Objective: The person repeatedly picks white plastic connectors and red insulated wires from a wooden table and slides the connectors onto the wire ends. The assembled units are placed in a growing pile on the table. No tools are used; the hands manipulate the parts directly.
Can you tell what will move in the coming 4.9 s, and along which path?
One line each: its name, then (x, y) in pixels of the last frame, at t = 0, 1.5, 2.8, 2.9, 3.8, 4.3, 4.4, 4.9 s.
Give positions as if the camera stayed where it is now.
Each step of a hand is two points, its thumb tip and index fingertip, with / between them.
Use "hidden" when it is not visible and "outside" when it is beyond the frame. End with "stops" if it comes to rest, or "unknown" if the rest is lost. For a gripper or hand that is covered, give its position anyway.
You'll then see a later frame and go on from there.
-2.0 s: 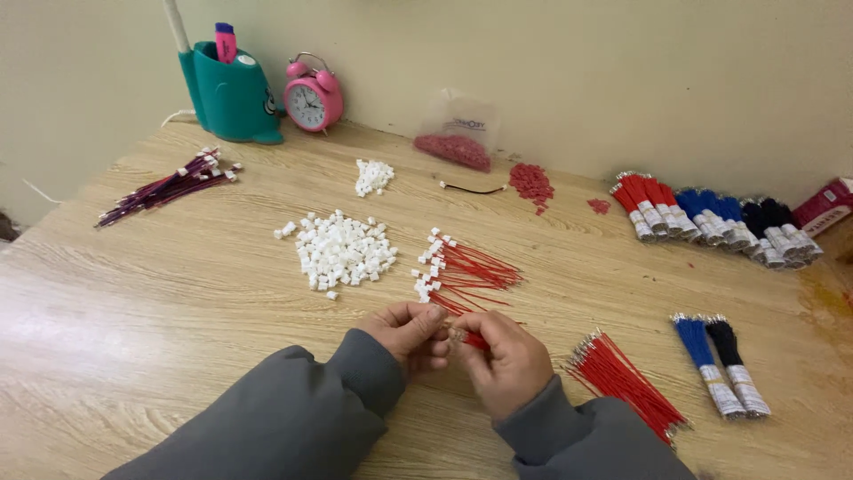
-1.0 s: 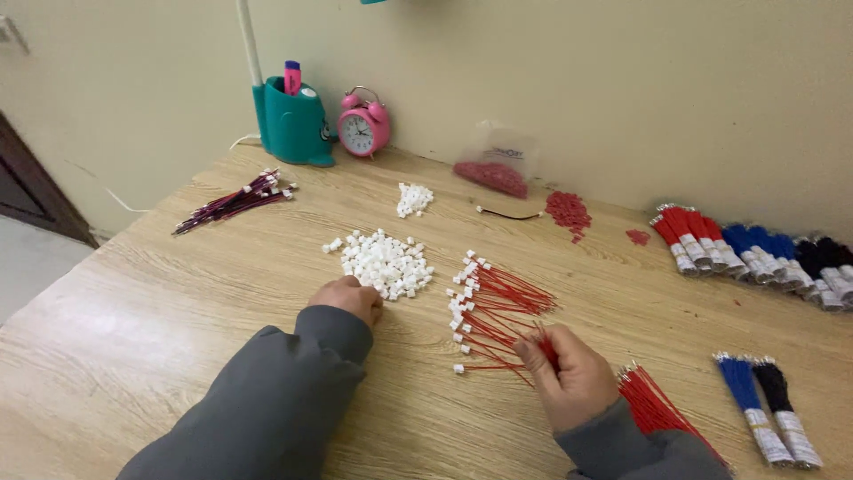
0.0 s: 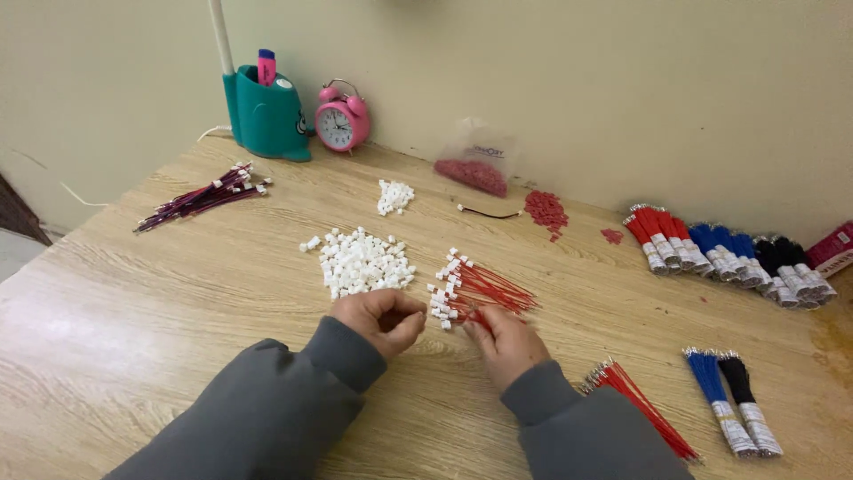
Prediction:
bunch of red wires: (480, 320) (500, 341) (500, 344) (500, 343) (481, 346) (494, 327) stops
left hand: (421, 320)/(421, 314) (437, 322)/(438, 328) (438, 333)/(447, 324) (439, 335)/(448, 326) (445, 334)/(451, 328) (379, 311)/(396, 286) (380, 315)/(400, 290) (409, 331)/(402, 317)
right hand: (468, 323)/(480, 337) (467, 341)/(466, 337) (466, 343)/(474, 353) (466, 343)/(475, 354) (460, 340)/(458, 337) (487, 325)/(479, 312) (485, 326)/(477, 311) (485, 330)/(488, 330)

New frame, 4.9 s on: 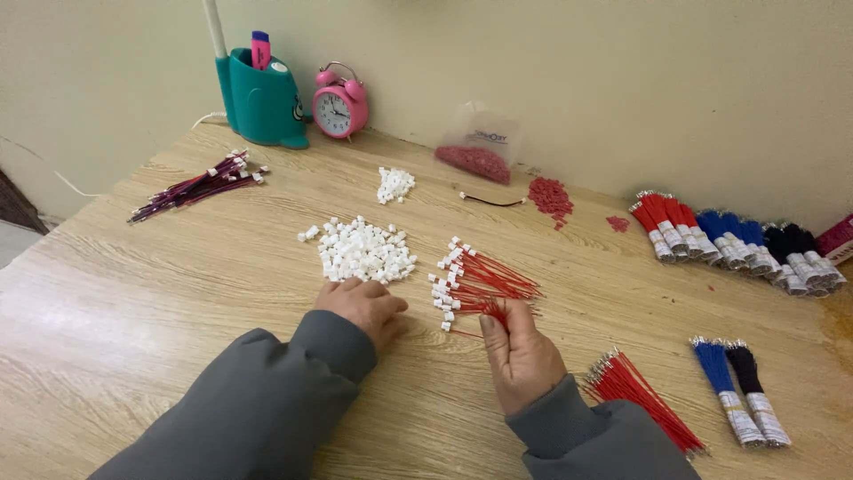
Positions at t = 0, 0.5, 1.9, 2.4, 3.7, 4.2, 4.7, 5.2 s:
bunch of red wires: (496, 315) (484, 328) (493, 335) (493, 338) (484, 328) (503, 316) (508, 318) (514, 307)
white plastic connector: hidden hidden (443, 321) (444, 327) (443, 326) (438, 349) (438, 349) hidden
red wire: hidden hidden (463, 335) (461, 334) (464, 329) (475, 350) (475, 350) (482, 359)
left hand: (410, 324)/(403, 309) (377, 330)/(392, 324) (437, 322)/(448, 300) (447, 338)/(451, 319) (439, 331)/(442, 298) (353, 292)/(351, 279) (380, 309)/(380, 292) (437, 346)/(443, 340)
right hand: (488, 322)/(490, 322) (472, 333)/(471, 338) (474, 335)/(476, 336) (470, 337)/(471, 335) (472, 331)/(470, 325) (494, 317)/(486, 302) (495, 322)/(502, 309) (501, 310)/(500, 315)

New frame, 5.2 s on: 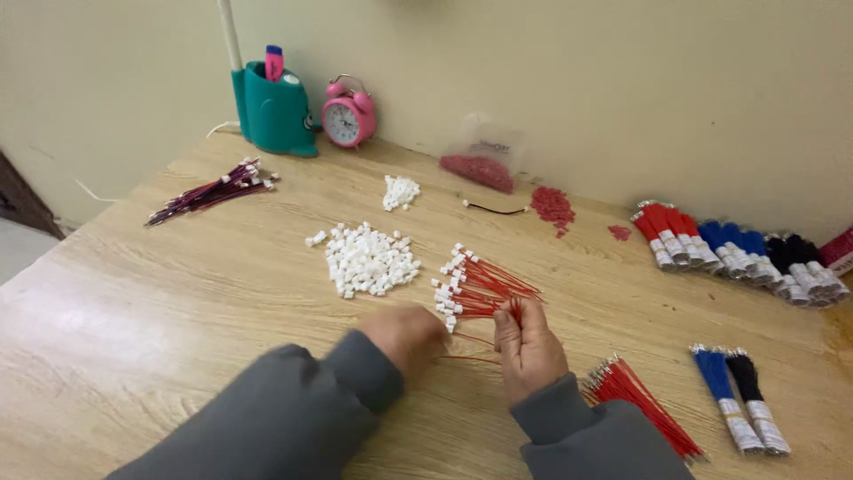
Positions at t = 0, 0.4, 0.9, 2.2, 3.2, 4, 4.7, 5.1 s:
bunch of red wires: (514, 312) (627, 299) (520, 319) (501, 344) (503, 343) (495, 345) (540, 317) (546, 312)
red wire: (481, 359) (527, 353) (490, 340) hidden hidden hidden hidden hidden
red wire: hidden hidden hidden (471, 337) (470, 335) (476, 336) (498, 345) (484, 343)
left hand: (439, 350)/(445, 344) (458, 367)/(467, 357) (452, 331)/(460, 332) (445, 327)/(463, 324) (443, 325)/(447, 324) (448, 334)/(450, 327) (456, 328)/(456, 324) (349, 288)/(366, 272)
right hand: (501, 315)/(501, 319) (611, 290)/(595, 291) (501, 322)/(495, 322) (476, 345)/(474, 341) (477, 343)/(479, 340) (482, 343)/(478, 341) (536, 310)/(523, 304) (534, 316)/(538, 307)

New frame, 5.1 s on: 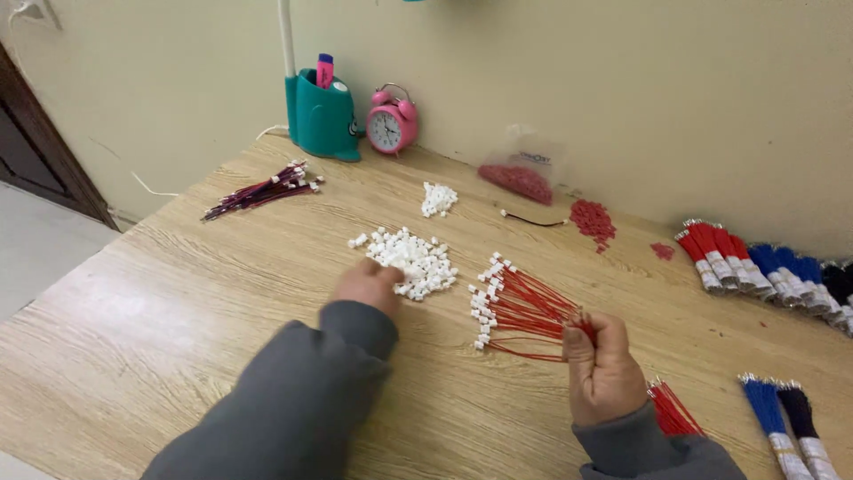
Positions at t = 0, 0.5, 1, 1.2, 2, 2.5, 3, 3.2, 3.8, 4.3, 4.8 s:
bunch of red wires: (586, 329) (578, 332) (563, 335) (555, 357) (537, 374) (539, 375) (529, 377) (524, 376) (579, 340) (545, 342) (529, 351)
white plastic connector: hidden (412, 338) hidden hidden hidden (487, 353) (491, 357) (492, 360) (487, 364) stops
red wire: hidden hidden hidden hidden (514, 360) (513, 358) (513, 364) (511, 366) (535, 360) (514, 370) (514, 370)
left hand: (385, 292)/(401, 276) (401, 300)/(410, 301) (417, 354)/(422, 341) (443, 347)/(439, 337) (484, 359)/(493, 348) (482, 357)/(490, 343) (484, 361)/(493, 348) (487, 361)/(495, 351) (491, 350)/(495, 348) (411, 340)/(411, 314) (467, 341)/(470, 343)
right hand: (574, 332)/(577, 323) (569, 337)/(567, 326) (553, 340)/(554, 332) (534, 351)/(531, 349) (516, 371)/(514, 364) (515, 367)/(514, 361) (516, 375)/(510, 367) (513, 381)/(509, 365) (567, 334)/(552, 328) (536, 348)/(536, 348) (519, 357)/(510, 354)

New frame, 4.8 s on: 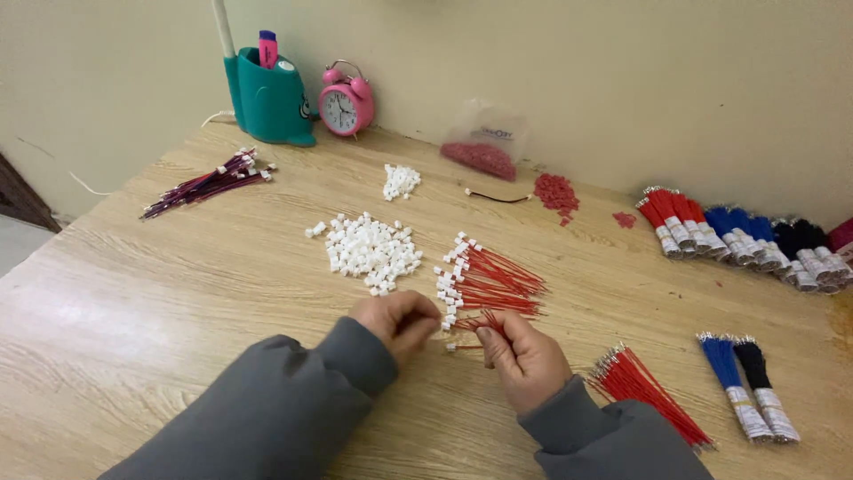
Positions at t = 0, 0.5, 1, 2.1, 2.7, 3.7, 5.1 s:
bunch of red wires: (494, 325) (495, 334) (503, 338) (501, 340) (494, 344) (541, 300) (513, 335)
white plastic connector: hidden hidden (451, 322) (451, 326) (457, 333) (451, 349) hidden
red wire: hidden hidden (470, 329) (470, 330) (474, 338) (495, 349) hidden
left hand: (433, 322)/(436, 323) (455, 334)/(454, 339) (443, 324)/(449, 314) (446, 335)/(451, 319) (452, 340)/(456, 326) (364, 293)/(369, 286) (457, 342)/(460, 327)
right hand: (485, 333)/(476, 331) (476, 340)/(475, 339) (477, 338)/(476, 334) (477, 336)/(474, 335) (479, 344)/(474, 333) (540, 309)/(540, 304) (493, 335)/(494, 336)

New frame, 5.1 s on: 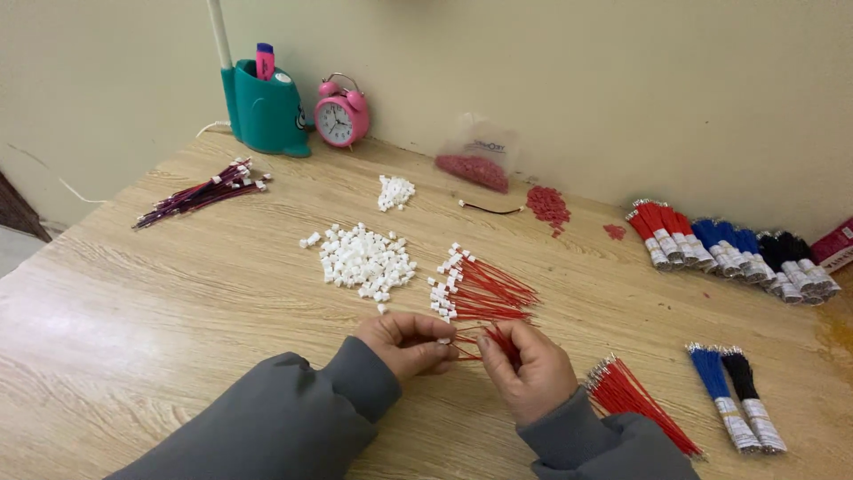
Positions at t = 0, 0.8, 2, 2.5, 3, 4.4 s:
bunch of red wires: (503, 343) (492, 353) (483, 333) (492, 322) (474, 342) (489, 347)
white plastic connector: (444, 341) (451, 344) (450, 367) (450, 367) (450, 367) hidden
red wire: (469, 340) (470, 347) (474, 362) (474, 362) hidden hidden
left hand: (448, 349)/(450, 335) (444, 354)/(448, 334) (363, 290)/(375, 278) (383, 306)/(385, 304) (441, 331)/(453, 323) (436, 336)/(444, 327)
right hand: (482, 342)/(483, 343) (472, 353)/(470, 347) (480, 339)/(474, 328) (491, 332)/(492, 324) (473, 347)/(465, 338) (470, 350)/(472, 347)

